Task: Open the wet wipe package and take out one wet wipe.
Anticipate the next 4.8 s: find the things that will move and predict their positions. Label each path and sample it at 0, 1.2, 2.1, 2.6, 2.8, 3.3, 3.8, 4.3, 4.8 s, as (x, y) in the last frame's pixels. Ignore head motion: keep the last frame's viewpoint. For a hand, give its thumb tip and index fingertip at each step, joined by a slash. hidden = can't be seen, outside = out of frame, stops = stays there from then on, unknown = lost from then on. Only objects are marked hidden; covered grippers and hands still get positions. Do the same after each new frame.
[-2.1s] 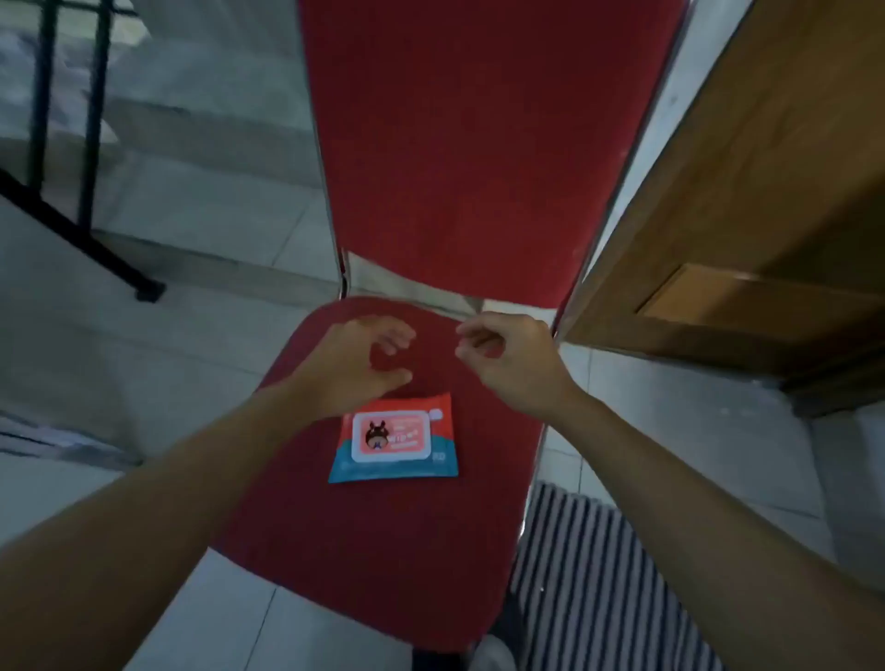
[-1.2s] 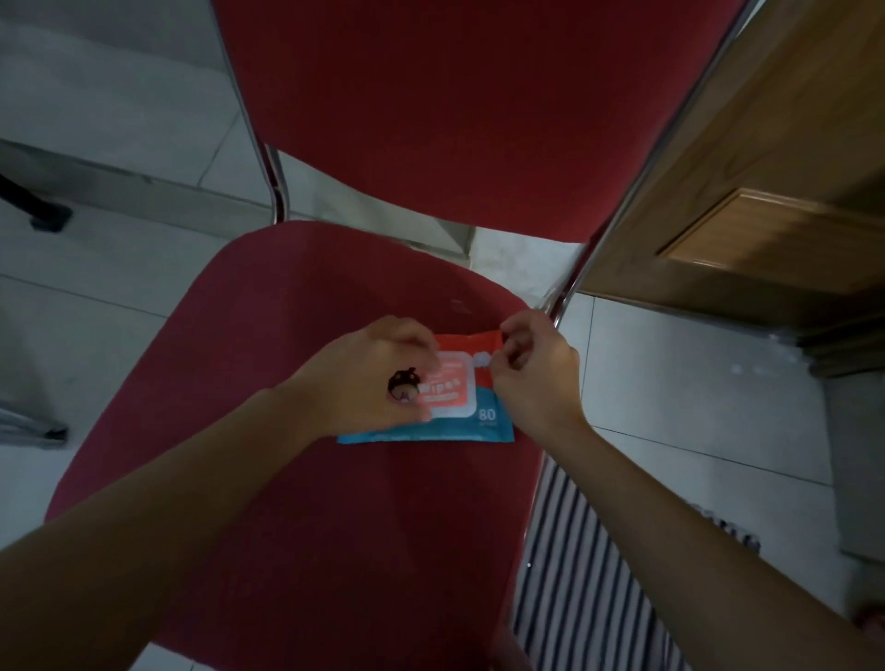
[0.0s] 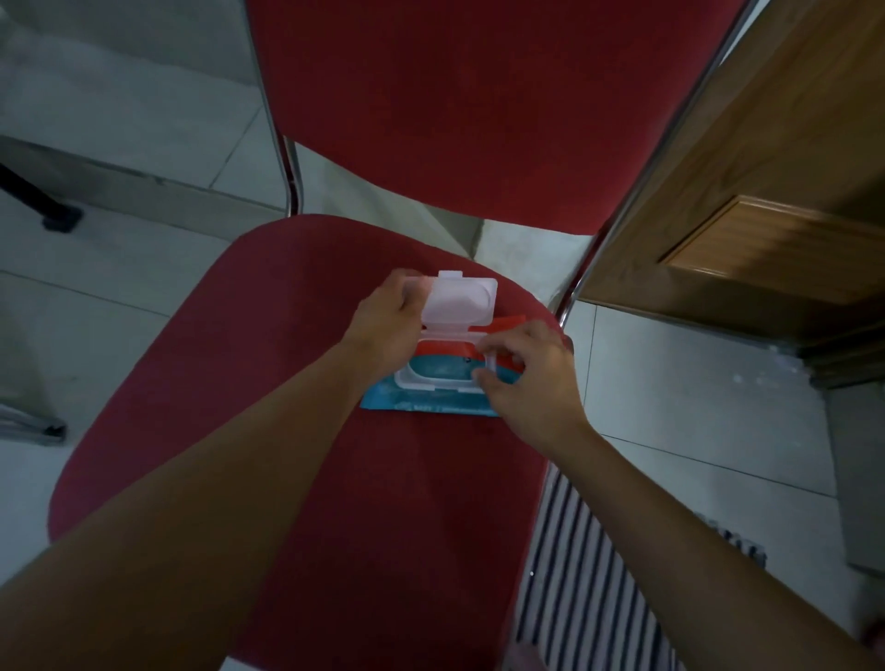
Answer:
white wet wipe: hidden hidden hidden hidden (444, 357) (437, 360) (497, 327) (505, 389) (517, 417)
left hand: (423, 272)/(428, 276) (455, 372)/(433, 354) (396, 355)/(420, 291) (395, 356)/(422, 297) (395, 357)/(421, 297) (396, 361)/(430, 296) (402, 350)/(406, 277) (443, 348)/(387, 238) (450, 416)/(444, 367)
right hand: (476, 366)/(476, 341) (457, 362)/(443, 336) (460, 362)/(445, 335) (443, 355)/(438, 357) (456, 333)/(444, 338) (440, 346)/(430, 348) (510, 309)/(494, 305) (499, 343)/(498, 354) (515, 376)/(500, 378)

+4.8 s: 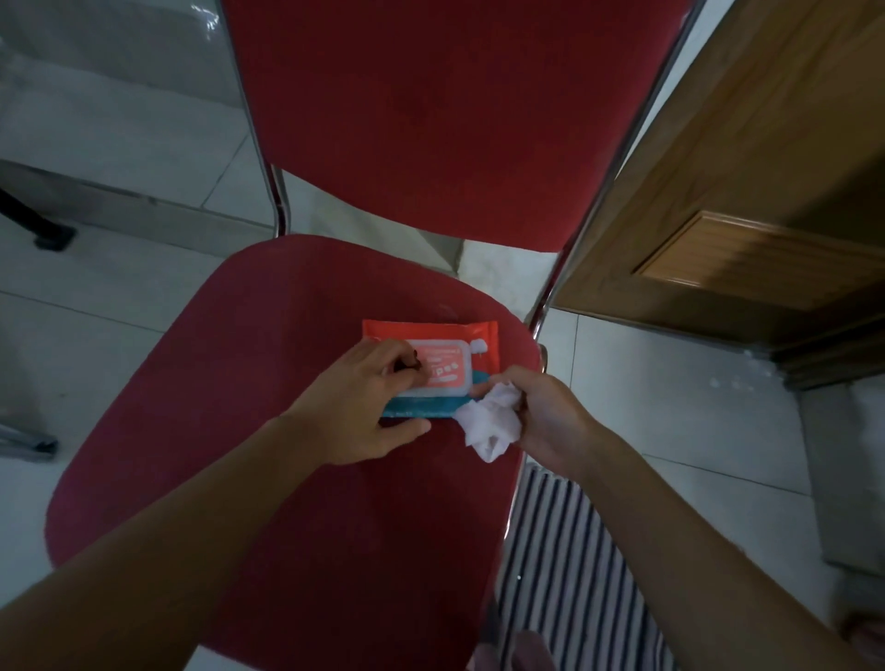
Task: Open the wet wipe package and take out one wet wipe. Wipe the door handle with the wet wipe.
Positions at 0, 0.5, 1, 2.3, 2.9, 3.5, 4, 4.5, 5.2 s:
white wet wipe: (489, 422) (627, 327) hidden hidden hidden hidden hidden hidden hidden
left hand: (427, 422)/(422, 377) (524, 323)/(511, 265) unknown
right hand: (487, 384)/(473, 386) (657, 234)/(647, 273) unknown

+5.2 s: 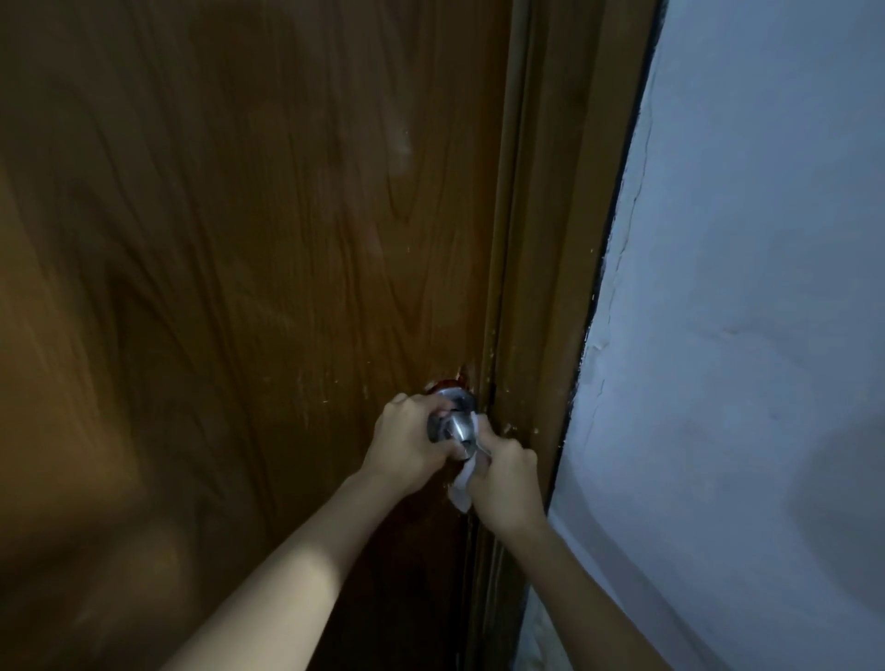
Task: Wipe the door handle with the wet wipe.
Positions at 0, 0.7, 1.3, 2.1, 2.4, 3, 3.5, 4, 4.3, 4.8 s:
white wet wipe: (469, 470) (468, 459) (466, 438) (460, 465) (427, 486) (407, 454) (432, 433) (458, 417) (463, 422) (449, 437)
left hand: (463, 440)/(456, 392) (463, 441)/(456, 394) (463, 447)/(457, 399) (459, 441)/(448, 391) (428, 461)/(412, 443) (399, 432)/(400, 446) (438, 428)/(455, 451) (466, 442)/(481, 406) (471, 445)/(492, 414) (458, 447)/(447, 427)
right hand: (475, 460)/(471, 412) (472, 447)/(459, 422) (467, 450)/(468, 406) (454, 458)/(446, 437) (428, 480)/(422, 458) (461, 448)/(468, 419) (470, 435)/(465, 402) (474, 441)/(480, 395) (469, 445)/(483, 390) (482, 456)/(480, 397)

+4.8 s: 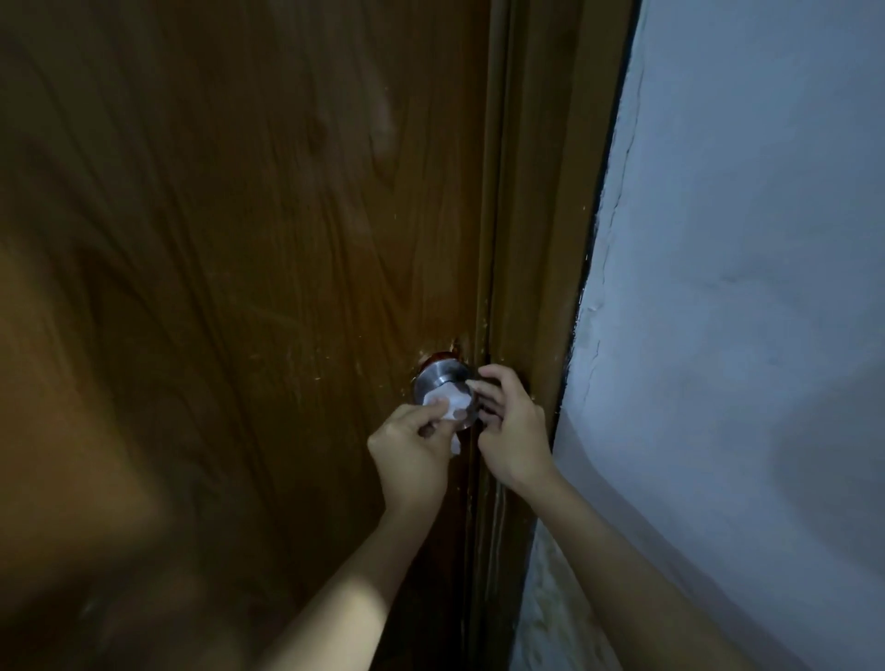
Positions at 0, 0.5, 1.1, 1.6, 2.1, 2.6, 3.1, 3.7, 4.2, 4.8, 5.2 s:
white wet wipe: (447, 407) (452, 426) (474, 416) (477, 416) (470, 415) (459, 397) (454, 380) (459, 381) (461, 435) (456, 367) (464, 370)
left hand: (456, 416)/(444, 397) (460, 414)/(463, 415) (449, 416)/(426, 385) (438, 416)/(428, 377) (433, 411)/(428, 378) (444, 410)/(441, 384) (445, 410)/(442, 388) (448, 411)/(443, 390) (452, 413)/(437, 377) (447, 410)/(442, 382) (454, 412)/(443, 382)
right hand: (480, 425)/(476, 366) (466, 420)/(469, 374) (474, 411)/(461, 395) (459, 483)/(452, 411) (450, 484)/(443, 416) (457, 410)/(453, 373) (455, 422)/(433, 396) (433, 447)/(405, 422) (463, 425)/(459, 433) (439, 381)/(448, 344) (457, 375)/(453, 363)

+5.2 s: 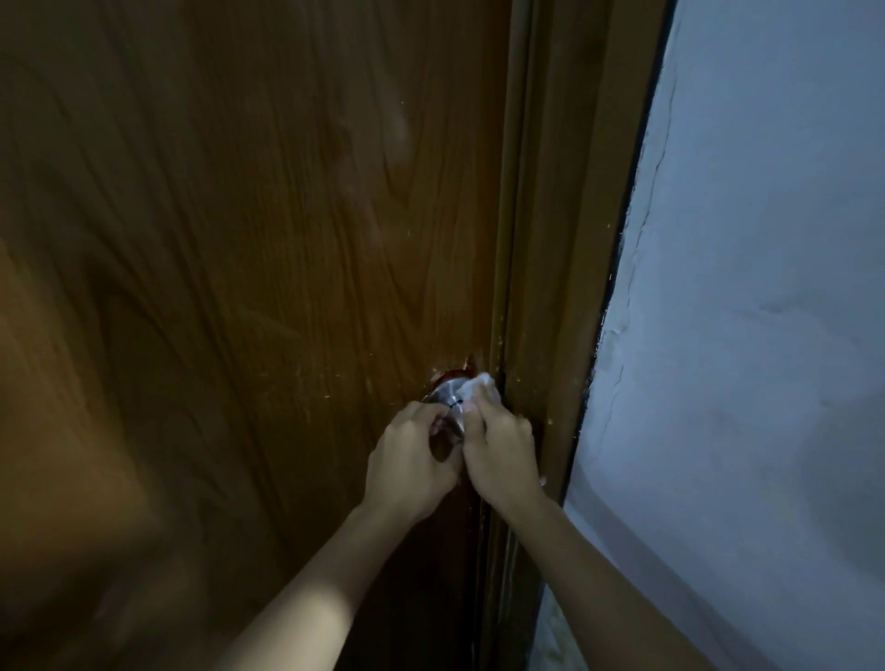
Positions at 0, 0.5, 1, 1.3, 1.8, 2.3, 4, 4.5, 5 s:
white wet wipe: (477, 390) (470, 399) (468, 400) (475, 411) (474, 454) (440, 462) hidden (435, 408) (438, 390)
left hand: (466, 435)/(455, 403) (467, 437)/(454, 403) (463, 434)/(455, 404) (462, 437)/(457, 406) (461, 442)/(450, 399) (419, 452)/(425, 426) unknown
right hand: (470, 396)/(466, 382) (463, 406)/(457, 395) (466, 404)/(464, 383) (465, 409)/(478, 384) (468, 406)/(449, 405) (465, 442)/(417, 446) (454, 425)/(472, 395) (451, 425)/(473, 392) (450, 428)/(468, 398)

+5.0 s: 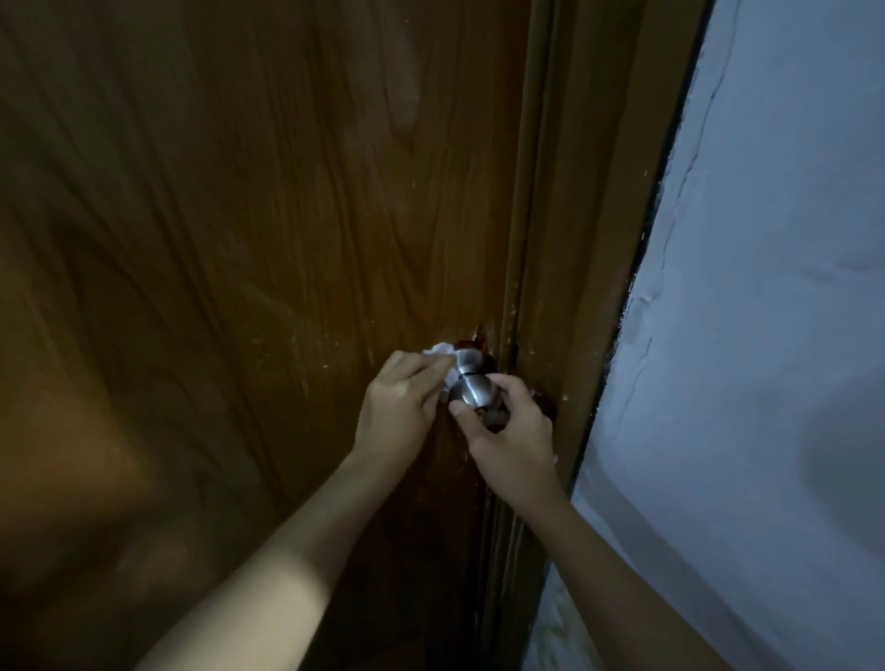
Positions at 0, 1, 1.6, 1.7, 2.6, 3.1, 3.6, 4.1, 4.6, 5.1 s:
white wet wipe: (444, 361) hidden (439, 396) (441, 404) (490, 378) (476, 401) (461, 367) (427, 413) (451, 386) (447, 398)
left hand: (437, 383)/(448, 357) (462, 405)/(475, 407) (441, 386)/(429, 377) (445, 398)/(436, 391) (445, 378)/(445, 395) (461, 388)/(471, 373) (394, 327)/(410, 328) (439, 313)/(468, 322) (407, 368)/(397, 340) (420, 381)/(428, 360)
right hand: (455, 402)/(476, 370) (451, 406)/(476, 371) (451, 406)/(478, 371) (450, 408)/(477, 373) (497, 384)/(497, 359) (472, 391)/(481, 383) (515, 371)/(515, 347) (436, 418)/(439, 380) (496, 372)/(493, 361) (438, 406)/(459, 370)

